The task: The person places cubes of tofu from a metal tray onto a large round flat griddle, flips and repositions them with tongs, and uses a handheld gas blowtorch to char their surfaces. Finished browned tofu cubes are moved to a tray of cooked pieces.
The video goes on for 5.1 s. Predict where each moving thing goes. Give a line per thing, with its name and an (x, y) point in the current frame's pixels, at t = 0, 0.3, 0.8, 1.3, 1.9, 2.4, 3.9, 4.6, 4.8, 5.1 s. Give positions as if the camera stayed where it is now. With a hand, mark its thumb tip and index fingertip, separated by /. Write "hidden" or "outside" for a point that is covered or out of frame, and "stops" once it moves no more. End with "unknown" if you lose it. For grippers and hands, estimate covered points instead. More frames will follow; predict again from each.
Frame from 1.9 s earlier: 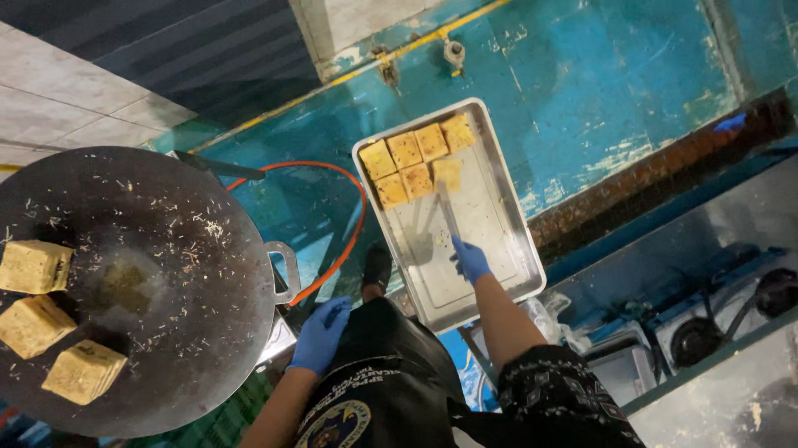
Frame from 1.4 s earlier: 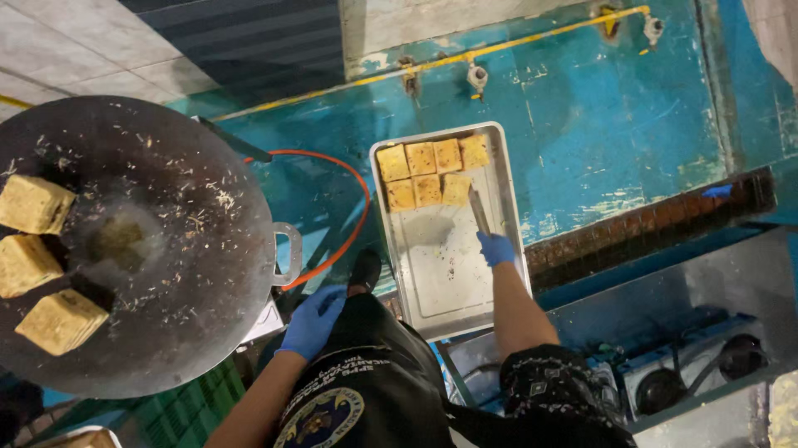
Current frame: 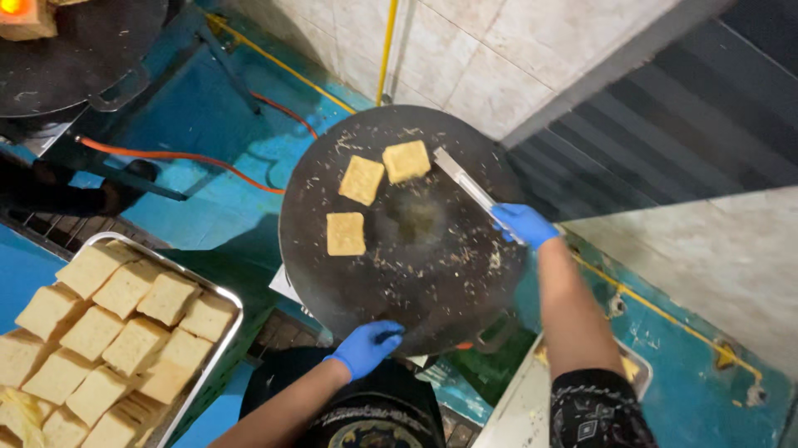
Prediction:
metal tongs: (474, 192) (473, 174) (449, 166) (435, 194) (551, 390) outside (522, 342) (358, 303) stops
browned tofu cube: (407, 162) (407, 162) (381, 158) (379, 162) (552, 318) (603, 434) (602, 403) stops
left hand: (398, 340)/(401, 331) (367, 335)/(372, 325) (363, 322)/(369, 315) (378, 329)/(385, 320) (448, 400)/(452, 393) (487, 440)/(491, 433) (435, 343)/(435, 339) (337, 235)/(330, 219) stops
right hand: (489, 208)/(484, 212) (491, 175)/(490, 183) (470, 165)/(475, 178) (455, 210)/(446, 206) (548, 424)/(540, 409) outside (516, 382)/(503, 393) (365, 330)/(362, 352) (362, 328)/(359, 338) (360, 331)/(359, 329)

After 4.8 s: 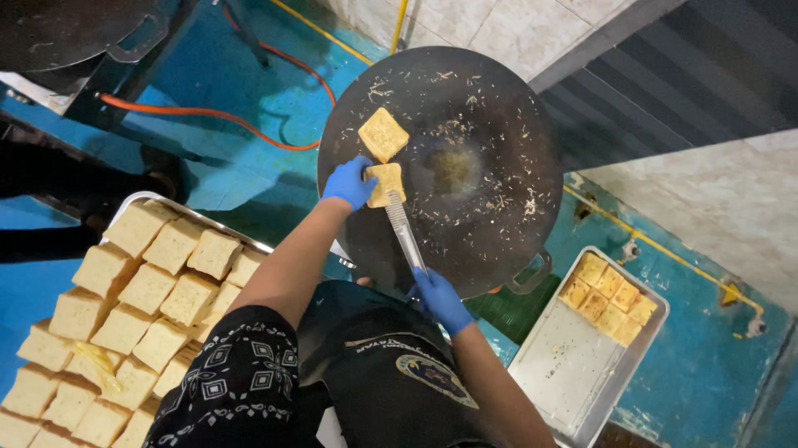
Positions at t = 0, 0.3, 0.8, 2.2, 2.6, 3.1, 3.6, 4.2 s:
metal tongs: (408, 241) (405, 241) (407, 241) (543, 367) (556, 361) (557, 353) (539, 291) (415, 183)
browned tofu cube: (384, 184) (383, 185) (397, 202) (557, 329) (564, 324) stops
left hand: (378, 177)/(371, 162) (378, 175)/(374, 160) (389, 193)/(386, 181) (536, 359)/(541, 347) (539, 355)/(545, 343) (535, 347)/(539, 337) (457, 254)/(461, 248) (375, 132)/(369, 113)
right hand: (415, 267)/(409, 277) (413, 270)/(408, 269) (415, 269)/(409, 268) (549, 381)/(531, 382) (559, 369)/(541, 373) (559, 361)/(539, 376) (538, 325)/(525, 328) (428, 204)/(424, 203)

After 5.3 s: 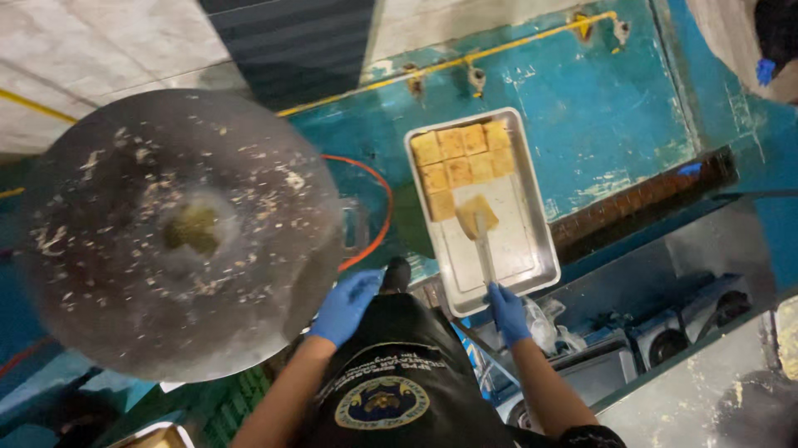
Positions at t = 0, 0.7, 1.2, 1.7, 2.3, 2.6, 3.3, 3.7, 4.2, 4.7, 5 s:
metal tongs: (486, 258) (490, 247) (489, 244) (466, 263) stops
browned tofu cube: (476, 217) (472, 203) (466, 194) stops
pale tofu cube: outside outside outside outside outside outside outside outside (240, 330) (199, 323) (200, 317)
left hand: (374, 288)/(380, 277) (442, 292)/(442, 279) (452, 288)/(452, 276) (425, 305)/(421, 295) (316, 367)/(314, 357) outside outside outside outside outside outside
right hand: (489, 281)/(482, 288) (493, 253)/(484, 263) (487, 247)/(478, 260) (453, 294)/(460, 290) (401, 263)/(420, 261) (260, 400)/(262, 389) outside outside (240, 331)/(246, 309) (185, 325)/(198, 290) (205, 317)/(213, 284)

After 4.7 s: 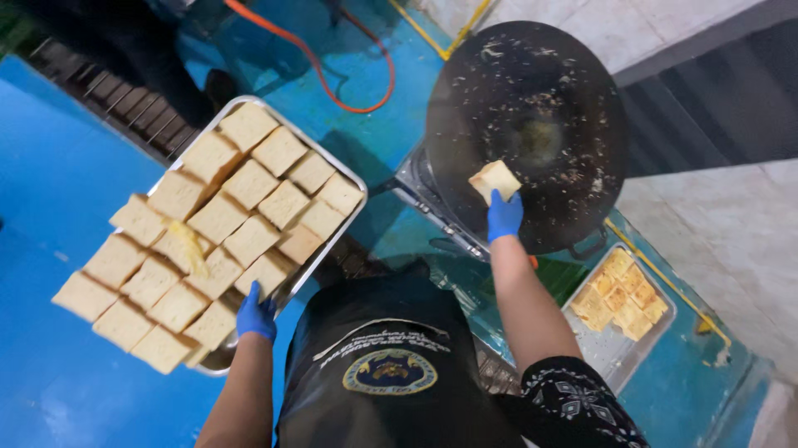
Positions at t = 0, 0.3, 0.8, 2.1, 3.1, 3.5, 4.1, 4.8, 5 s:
pale tofu cube: (266, 276) (262, 278) (397, 253) (545, 192) stops
pale tofu cube: (283, 204) (283, 204) (283, 204) (283, 204) (283, 204) (285, 200) (369, 201) (581, 183) (585, 177)
pale tofu cube: (252, 240) (252, 240) (252, 240) (252, 240) (252, 240) (257, 230) (267, 231) (419, 192) (462, 195)
left hand: (252, 273)/(256, 272) (254, 280)/(255, 277) (386, 260)/(383, 250) (490, 198)/(490, 153) (270, 235)/(270, 241) (251, 235)/(261, 236) (264, 242)/(270, 240) (397, 214)/(401, 202) (438, 217)/(436, 201)
right hand: (492, 174)/(508, 168) (487, 182)/(517, 176) (405, 252)/(403, 232) (526, 207)/(557, 175) (313, 212)/(309, 177) (276, 207)/(292, 178) (380, 199)/(374, 186) (585, 176)/(581, 163) (581, 167)/(581, 153)

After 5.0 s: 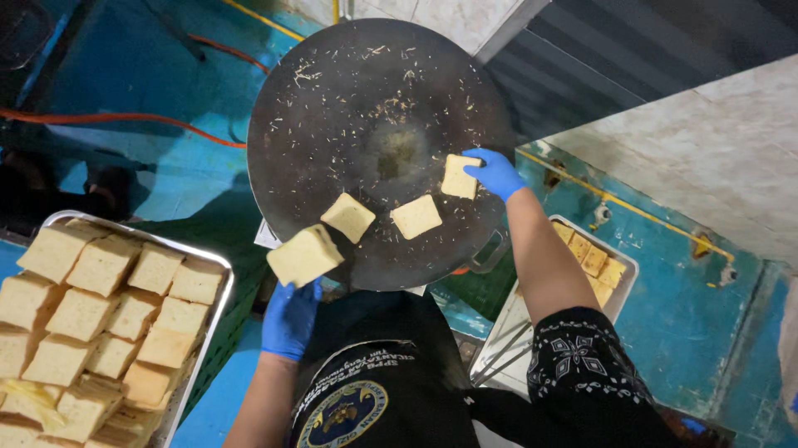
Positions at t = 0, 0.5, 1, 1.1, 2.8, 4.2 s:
pale tofu cube: (304, 255) (359, 247) (428, 230) (441, 215) (445, 102) (445, 102)
pale tofu cube: (102, 265) (102, 265) (102, 265) (102, 265) (102, 265) (300, 203)
left hand: (288, 286)/(293, 261) (341, 273)/(345, 251) (418, 251)/(411, 227) (423, 255)/(404, 220) (196, 346)/(198, 347) (92, 298)/(129, 292)
right hand: (455, 165)/(453, 147) (468, 168)/(473, 149) (444, 232)/(439, 208) (455, 213)/(454, 193) (296, 184)/(283, 161) (303, 205)/(310, 184)

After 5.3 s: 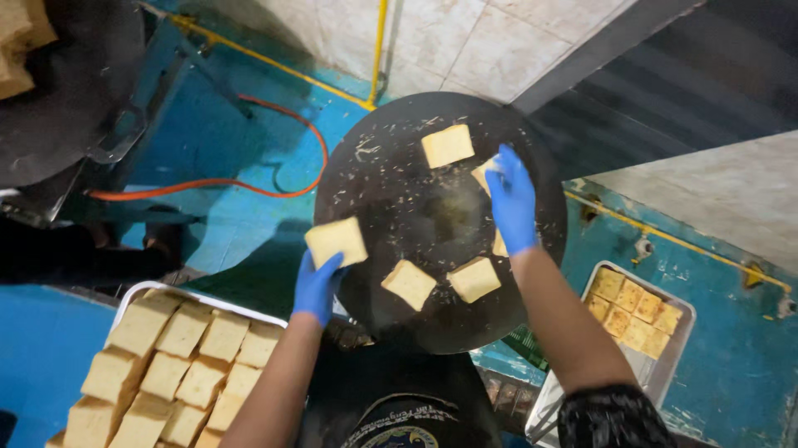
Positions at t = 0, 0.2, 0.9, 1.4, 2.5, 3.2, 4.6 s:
pale tofu cube: (448, 146) (448, 146) (447, 145) (442, 152) (419, 163) stops
pale tofu cube: (337, 243) (382, 190) (400, 172) (407, 166) (382, 172) stops
pale tofu cube: (143, 324) (143, 324) (143, 324) (143, 324) (143, 324) (122, 323) (354, 233)
left hand: (336, 257)/(325, 239) (387, 200)/(372, 188) (387, 193)/(386, 146) (403, 189)/(386, 150) (353, 299)/(330, 273) (227, 431)/(229, 421) (144, 365)/(117, 348)
right hand: (488, 171)/(503, 148) (524, 251)/(532, 230) (464, 185)/(469, 143) (445, 173)/(444, 133) (312, 242)/(298, 220) (130, 316)/(140, 276) (350, 220)/(348, 198)

